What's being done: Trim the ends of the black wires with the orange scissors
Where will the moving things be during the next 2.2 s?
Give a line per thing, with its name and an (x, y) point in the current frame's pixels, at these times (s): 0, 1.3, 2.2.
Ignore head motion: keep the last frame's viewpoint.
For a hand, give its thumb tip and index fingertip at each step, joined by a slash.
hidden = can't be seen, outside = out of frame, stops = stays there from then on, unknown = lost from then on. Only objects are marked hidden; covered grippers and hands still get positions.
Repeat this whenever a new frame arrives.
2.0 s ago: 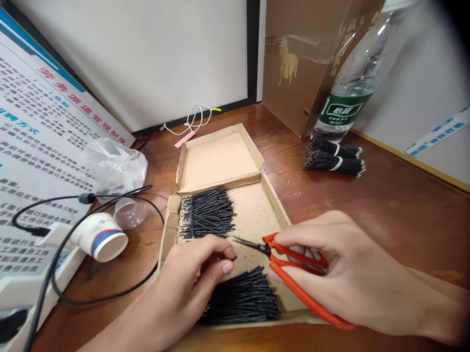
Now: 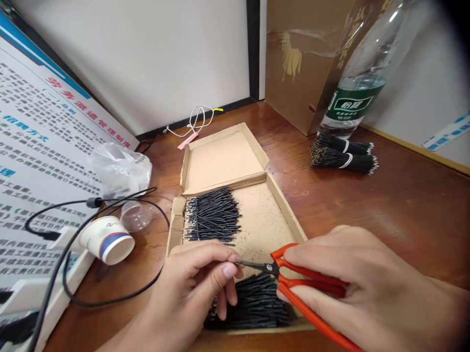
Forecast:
left hand: (236, 261)/(243, 279) (232, 260)/(238, 286) (239, 260)/(236, 272)
right hand: (290, 273)/(317, 303) (290, 274)/(306, 297) (283, 279)/(308, 300)

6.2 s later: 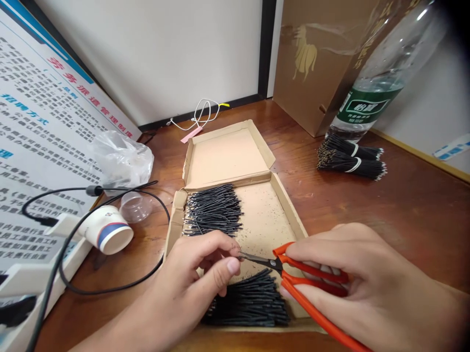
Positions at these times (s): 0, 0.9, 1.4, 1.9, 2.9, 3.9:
left hand: (239, 258)/(239, 269) (239, 256)/(237, 268) (240, 259)/(236, 267) (241, 259)/(234, 267) (242, 261)/(232, 268) (245, 263)/(229, 266)
right hand: (288, 277)/(315, 295) (293, 274)/(322, 301) (297, 279)/(316, 303) (296, 276)/(303, 293) unknown

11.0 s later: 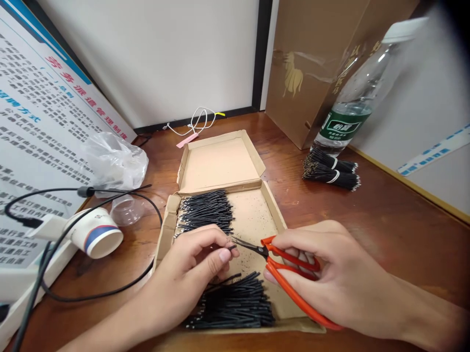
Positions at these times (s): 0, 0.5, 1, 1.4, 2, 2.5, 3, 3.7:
orange-handled scissors: (279, 262) (275, 267) (277, 265) (278, 271) stops
left hand: (233, 248)/(235, 266) (234, 254)/(234, 264) (239, 258)/(232, 261) (235, 259)/(231, 270) (235, 258)/(230, 276) (236, 258)/(231, 282) (234, 256)/(230, 282) (234, 256)/(234, 282)
right hand: (269, 263)/(273, 270) (269, 265)/(277, 278) (265, 275)/(284, 276) (269, 269)/(285, 288) (275, 270)/(299, 293) (275, 269)/(292, 291) (275, 269)/(296, 293) (274, 271)/(289, 290)

